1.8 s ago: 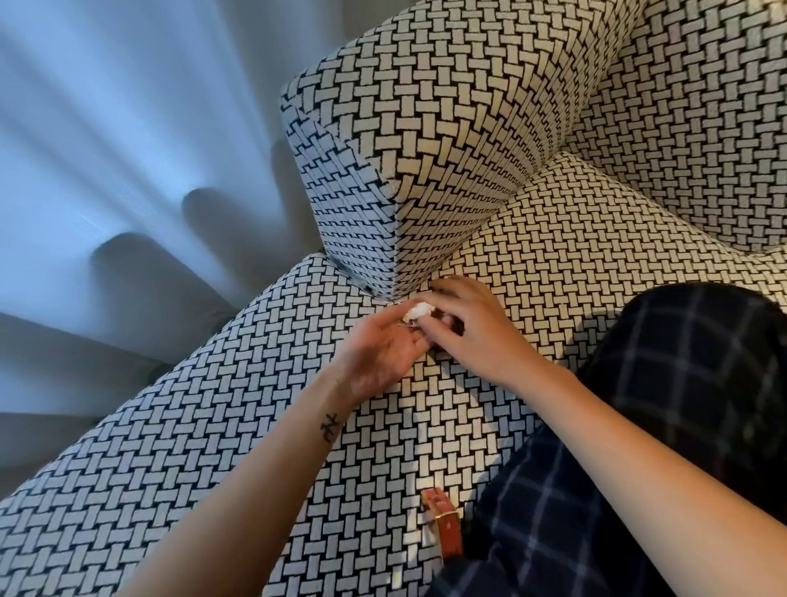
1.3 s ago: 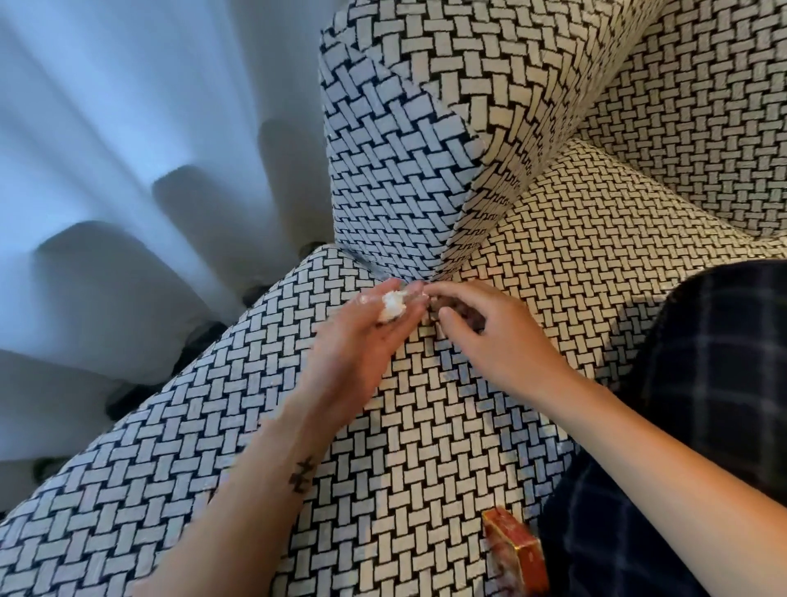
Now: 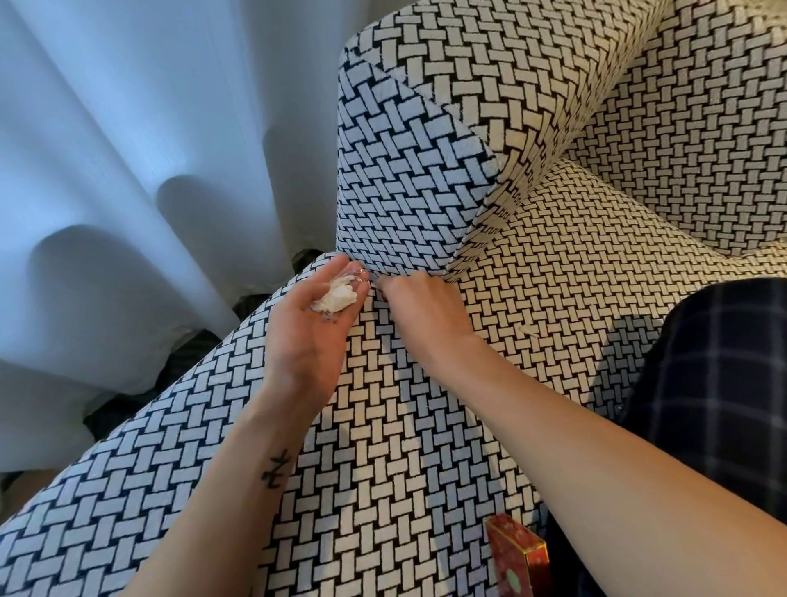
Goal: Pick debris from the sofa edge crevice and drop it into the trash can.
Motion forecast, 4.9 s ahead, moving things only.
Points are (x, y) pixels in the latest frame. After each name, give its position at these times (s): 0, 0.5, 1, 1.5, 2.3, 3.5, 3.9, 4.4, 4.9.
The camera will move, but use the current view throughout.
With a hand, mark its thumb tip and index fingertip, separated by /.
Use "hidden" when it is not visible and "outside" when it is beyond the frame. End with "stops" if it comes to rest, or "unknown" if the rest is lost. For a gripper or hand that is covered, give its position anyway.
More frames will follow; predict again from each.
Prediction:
small crumpled white paper: (337, 295) (335, 292) (335, 293) (335, 292) (335, 295) (339, 305) (344, 311) (395, 320) (588, 291)
clear plastic wrapper: hidden hidden (378, 280) (379, 280) (360, 265) (326, 284) (337, 289) (408, 302) (608, 285)
silver coin: hidden hidden hidden hidden hidden hidden (381, 294) (444, 287) (668, 240)
left hand: (330, 289)/(346, 264) (323, 285)/(350, 264) (323, 284)/(352, 263) (323, 286)/(350, 263) (341, 276)/(362, 262) (314, 269)/(328, 265) (324, 273)/(337, 260) (386, 290)/(391, 265) (595, 254)/(594, 227)
right hand: (412, 293)/(386, 282) (406, 293)/(389, 291) (406, 301)/(398, 292) (391, 285)/(399, 289) (351, 279)/(351, 282) (355, 287)/(363, 279) (387, 289)/(379, 278) (443, 291)/(433, 277) (670, 236)/(649, 223)

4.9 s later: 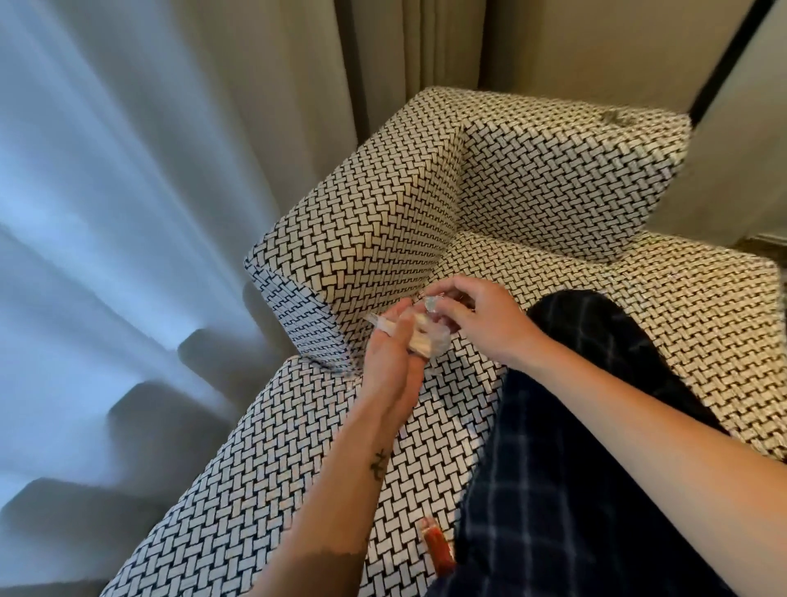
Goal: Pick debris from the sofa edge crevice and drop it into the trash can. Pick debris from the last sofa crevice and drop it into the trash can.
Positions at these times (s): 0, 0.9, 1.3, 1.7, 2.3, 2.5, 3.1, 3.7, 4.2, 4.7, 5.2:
small crumpled white paper: (419, 341) (593, 185) (607, 150) (609, 151) (669, 163) (746, 183) outside outside hidden hidden hidden
clear plastic wrapper: (430, 334) (604, 178) (620, 143) (621, 146) (685, 158) (752, 168) outside outside hidden hidden hidden
silver coin: (430, 304) (612, 151) (632, 113) (628, 118) stops
left hand: (410, 319)/(412, 301) (586, 164)/(587, 155) (602, 129)/(600, 124) (606, 130)/(605, 125) (676, 141)/(668, 135) (765, 158)/(773, 160) outside outside outside outside (609, 225)/(635, 236)
right hand: (435, 300)/(425, 295) (627, 143)/(617, 136) (646, 105)/(640, 100) (639, 109)/(632, 108) (723, 104)/(702, 114) outside/(772, 148) outside outside outside outside (643, 244)/(631, 223)

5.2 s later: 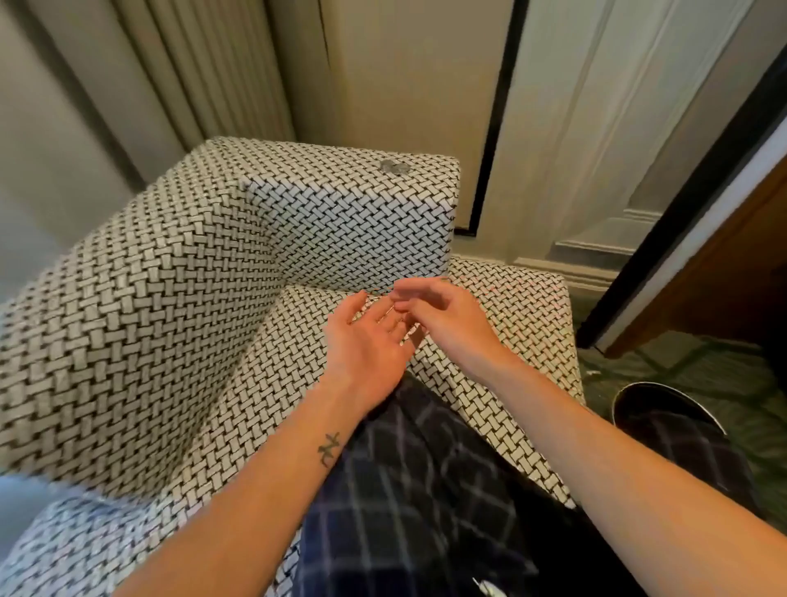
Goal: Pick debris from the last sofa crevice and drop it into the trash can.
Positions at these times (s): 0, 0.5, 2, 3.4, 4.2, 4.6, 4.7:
left hand: (371, 293)/(406, 295) (194, 409)/(242, 396) (156, 487)/(227, 472) (62, 536)/(167, 530) outside/(91, 535) outside/(81, 531) outside/(79, 530)
right hand: (408, 307)/(392, 288) (211, 401)/(191, 390) (165, 484)/(175, 484) (121, 524)/(72, 509) (115, 515)/(116, 491) (127, 507)/(128, 497) (123, 505)/(123, 493)

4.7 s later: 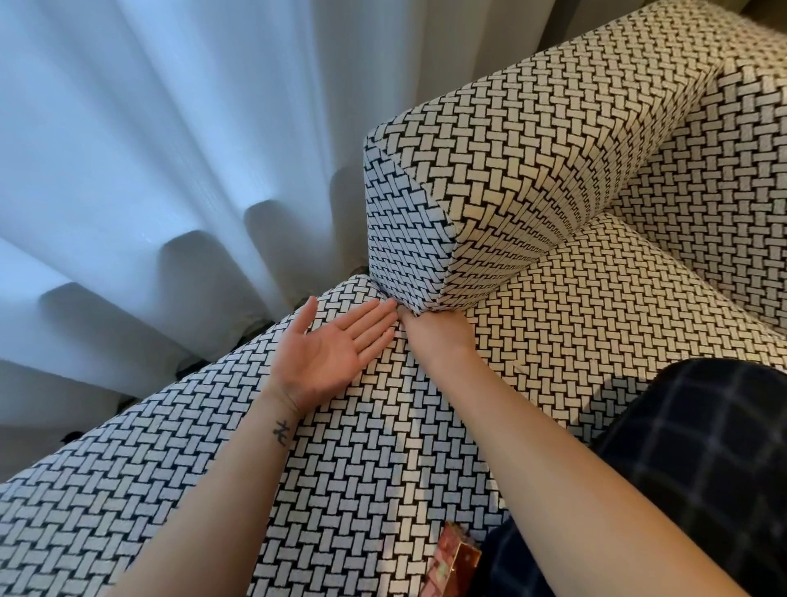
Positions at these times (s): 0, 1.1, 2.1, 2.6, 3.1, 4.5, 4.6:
left hand: (329, 297)/(382, 312) (324, 288)/(376, 298) stops
right hand: (415, 317)/(411, 306) (416, 321)/(404, 302) (421, 325)/(393, 284) (416, 330)/(400, 296) (415, 327)/(405, 309) (423, 328)/(415, 327) (423, 333)/(415, 327)

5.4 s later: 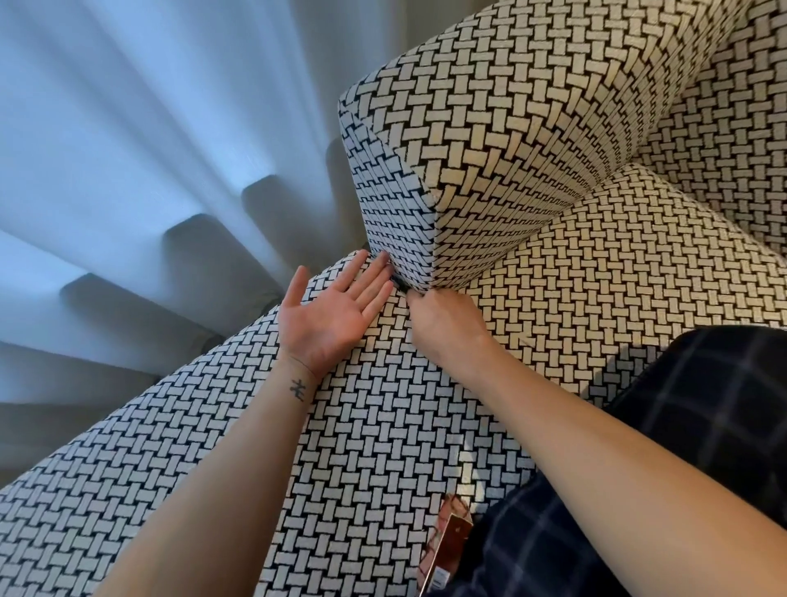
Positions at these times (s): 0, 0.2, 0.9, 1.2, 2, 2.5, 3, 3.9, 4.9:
larger crumpled white tissue: hidden hidden hidden hidden (432, 306) (429, 312) (426, 318) (414, 325) outside
left hand: (326, 268)/(375, 274) (327, 267)/(373, 272) (325, 268)/(371, 273) (324, 269)/(373, 274) (327, 270)/(371, 274) (327, 270)/(372, 272) (334, 271)/(377, 274) (411, 323)/(429, 305) outside
right hand: (427, 306)/(418, 302) (426, 310)/(416, 300) (428, 306)/(419, 301) (419, 318)/(414, 302) (434, 311)/(415, 283) (434, 302)/(420, 296) (441, 312)/(428, 299) (417, 313)/(407, 296) outside

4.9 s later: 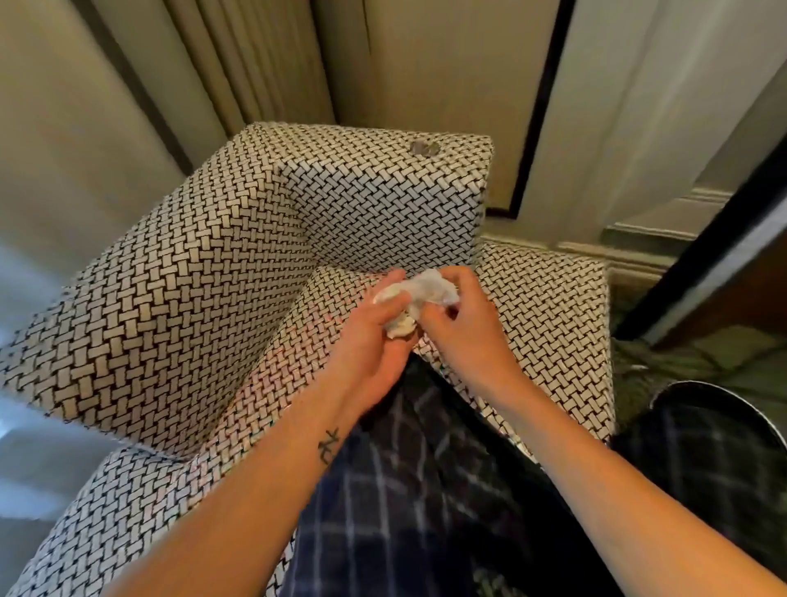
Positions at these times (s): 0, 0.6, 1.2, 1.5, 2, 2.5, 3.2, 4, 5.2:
larger crumpled white tissue: (416, 299) (602, 299) (707, 364) (726, 404) (705, 433) hidden hidden hidden hidden
left hand: (410, 301)/(406, 278) (581, 279)/(587, 288) (679, 335)/(694, 344) (701, 381)/(741, 394) (699, 380)/(696, 394) (653, 309)/(662, 319) (580, 256)/(596, 263) (438, 114)/(458, 117) (412, 148)/(408, 116)
right hand: (416, 302)/(427, 280) (616, 306)/(610, 283) (706, 385)/(713, 357) (722, 422)/(716, 407) (736, 421)/(722, 418) (718, 330)/(701, 317) (636, 269)/(623, 253) (474, 129)/(461, 119) (409, 135)/(409, 128)

